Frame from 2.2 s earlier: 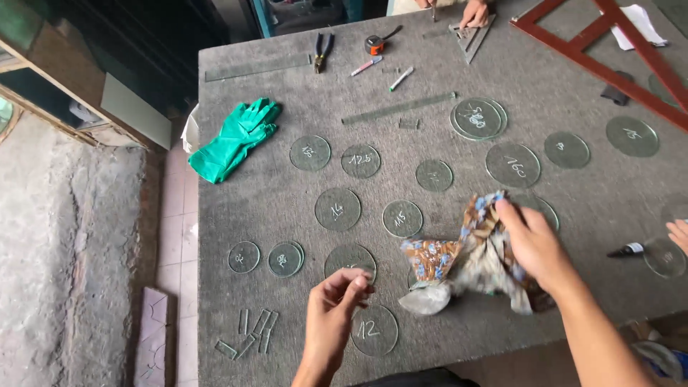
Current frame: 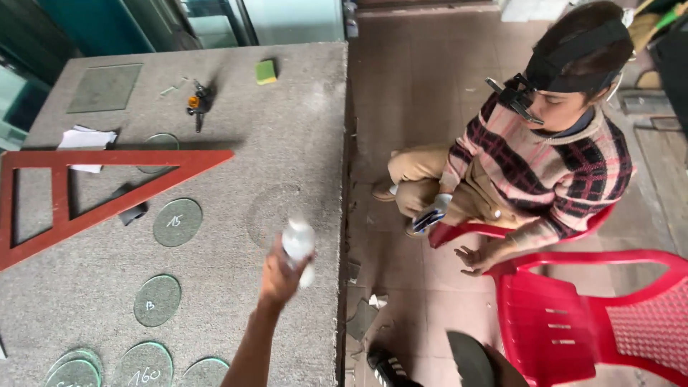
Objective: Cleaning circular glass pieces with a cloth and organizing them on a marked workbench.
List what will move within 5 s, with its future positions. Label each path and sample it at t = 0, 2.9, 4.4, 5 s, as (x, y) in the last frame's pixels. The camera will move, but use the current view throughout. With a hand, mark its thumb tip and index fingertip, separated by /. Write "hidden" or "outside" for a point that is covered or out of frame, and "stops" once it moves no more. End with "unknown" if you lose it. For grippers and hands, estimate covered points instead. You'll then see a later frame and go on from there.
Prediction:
gray half-round sanding disc: (471, 360) outside outside hidden
white plastic bottle with blue label: (298, 247) outside stops
left hand: (310, 257)/(289, 239) outside outside outside
right hand: (475, 337)/(460, 342) outside outside unknown

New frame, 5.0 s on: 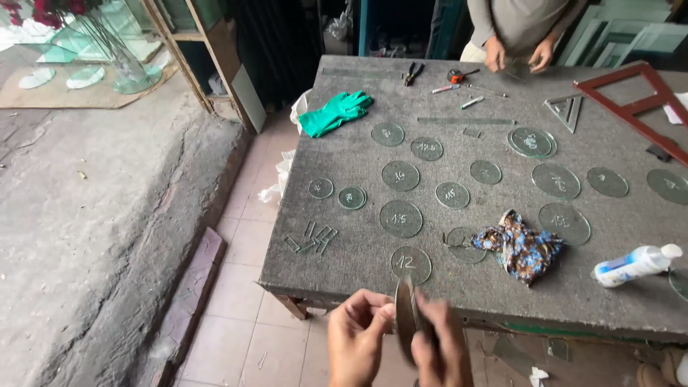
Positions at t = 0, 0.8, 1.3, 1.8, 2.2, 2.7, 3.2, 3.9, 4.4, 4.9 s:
gray half-round sanding disc: (406, 320) (426, 351) (437, 306) (430, 305) (429, 333) (434, 319) (449, 311) (436, 333) (436, 345) (436, 313)
small clear glass strip: (389, 312) (398, 318) (406, 315) (400, 319) (397, 313) (409, 309) (413, 312) (420, 314) (405, 303) (417, 319)
left hand: (393, 304)/(391, 310) (406, 309)/(409, 312) (406, 317)/(394, 327) (398, 319)/(387, 330) (392, 309)/(382, 319) (407, 311)/(393, 319) (411, 315)/(399, 325) (415, 312)/(406, 316) (396, 296)/(391, 294) (426, 315)/(430, 322)
right hand: (419, 335)/(415, 293) (440, 317)/(403, 312) (449, 320)/(451, 287) (444, 316)/(443, 290) (437, 360)/(435, 311) (449, 334)/(451, 301) (459, 318)/(464, 277) (473, 318)/(434, 305) (460, 331)/(426, 301) (448, 338)/(447, 295)

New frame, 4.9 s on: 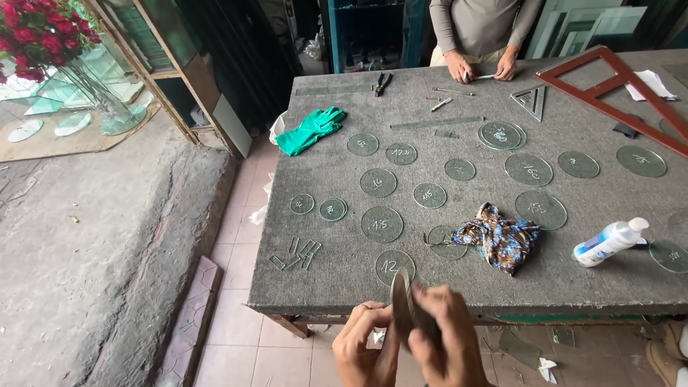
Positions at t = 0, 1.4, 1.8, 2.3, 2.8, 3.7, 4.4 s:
gray half-round sanding disc: (403, 310) (426, 305) (428, 300) (426, 300) (426, 312) (435, 333) (417, 355)
small clear glass strip: (387, 318) (404, 315) (408, 310) (404, 310) (407, 310) (391, 305) (398, 313)
left hand: (395, 313)/(399, 319) (387, 310)/(407, 309) (401, 306)/(412, 305) (402, 300)/(412, 305) (406, 302)/(412, 303) (382, 308)/(377, 310) (403, 322)/(400, 309)
right hand: (416, 332)/(413, 290) (440, 300)/(423, 275) (451, 292)/(425, 266) (436, 317)/(433, 274) (444, 317)/(428, 288) (453, 331)/(434, 302) (424, 382)/(423, 331)

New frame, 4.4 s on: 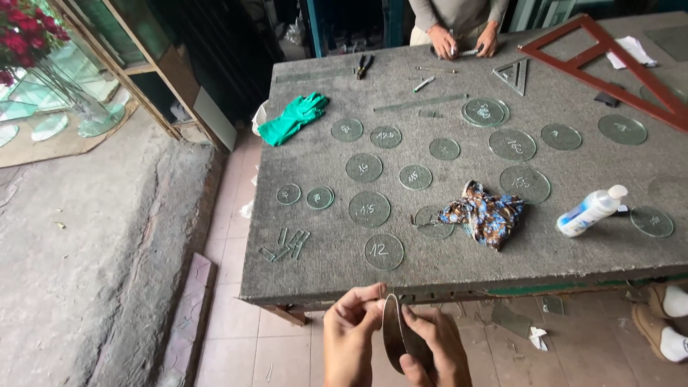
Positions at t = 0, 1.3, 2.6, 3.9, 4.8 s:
gray half-round sanding disc: (398, 333) (429, 258) (439, 272) (478, 255) (492, 188)
small clear glass strip: (382, 295) (414, 295) (398, 284) (437, 267) (450, 242)
left hand: (386, 303)/(384, 290) (420, 305)/(416, 296) (403, 285)/(390, 273) (444, 267)/(432, 260) (445, 236)/(455, 238)
right hand: (405, 358)/(404, 310) (442, 269)/(424, 253) (435, 296)/(440, 266) (486, 252)/(435, 251) (475, 224)/(449, 209)

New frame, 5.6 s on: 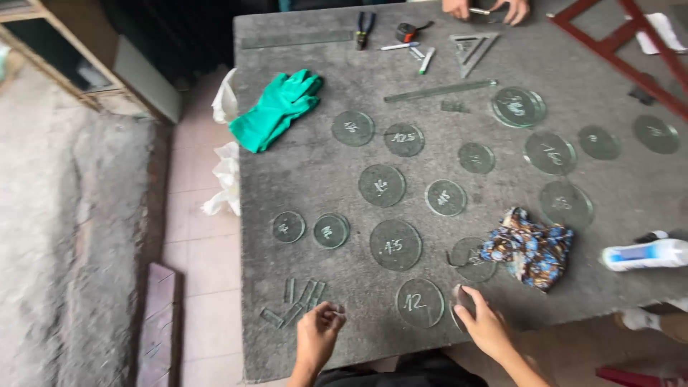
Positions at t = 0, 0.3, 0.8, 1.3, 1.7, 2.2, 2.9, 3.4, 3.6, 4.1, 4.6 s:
patterned brown and blue cloth: (529, 247) (529, 247) (529, 247) (529, 247) (511, 248) (459, 278) (465, 270) (469, 286) (460, 294) (479, 301) (489, 285)
gray half-round sanding disc: (461, 307) (465, 262) (369, 275) (363, 290) stops
small clear glass strip: (335, 311) (340, 295) (342, 342) (380, 311) (423, 275) (445, 290) (445, 271) (470, 277) (464, 273) (448, 284) (455, 306)
left hand: (342, 318)/(342, 317) (347, 300)/(343, 304) (351, 339)/(350, 341) unknown
right hand: (457, 304)/(461, 288) (456, 260)/(466, 249) (356, 283)/(362, 266) (482, 243)/(497, 232) (532, 243)/(526, 249) (470, 248)/(484, 278) (499, 243)/(468, 248) (468, 275)/(449, 275) (456, 279)/(462, 294) (502, 265)/(468, 262) (491, 291)/(493, 307)

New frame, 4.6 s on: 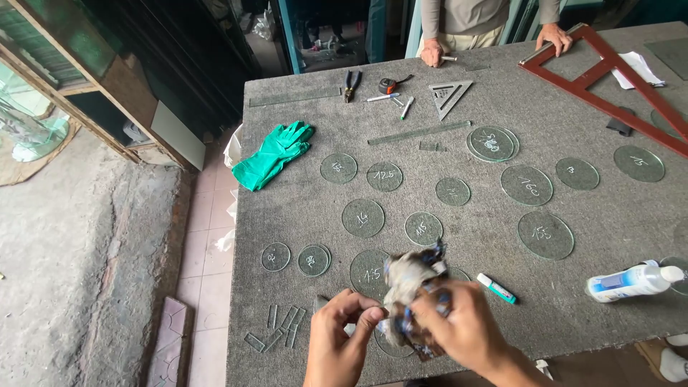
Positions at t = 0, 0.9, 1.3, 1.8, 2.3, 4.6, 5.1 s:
patterned brown and blue cloth: (414, 296) (424, 298) (413, 299) (431, 301) (427, 301) (496, 304) (496, 304)
small clear glass strip: (383, 314) (396, 307) (412, 334) (419, 298) hidden hidden hidden
left hand: (384, 306)/(384, 318) (396, 307)/(404, 321) (410, 326)/(410, 363) (413, 306)/(415, 317) (419, 321)/(421, 335) outside/(266, 382) unknown
right hand: (416, 301)/(424, 318) (431, 294)/(417, 285) (424, 311)/(427, 317) (437, 314)/(428, 281) (446, 313)/(446, 310) (414, 303)/(412, 271) (328, 346)/(329, 308)

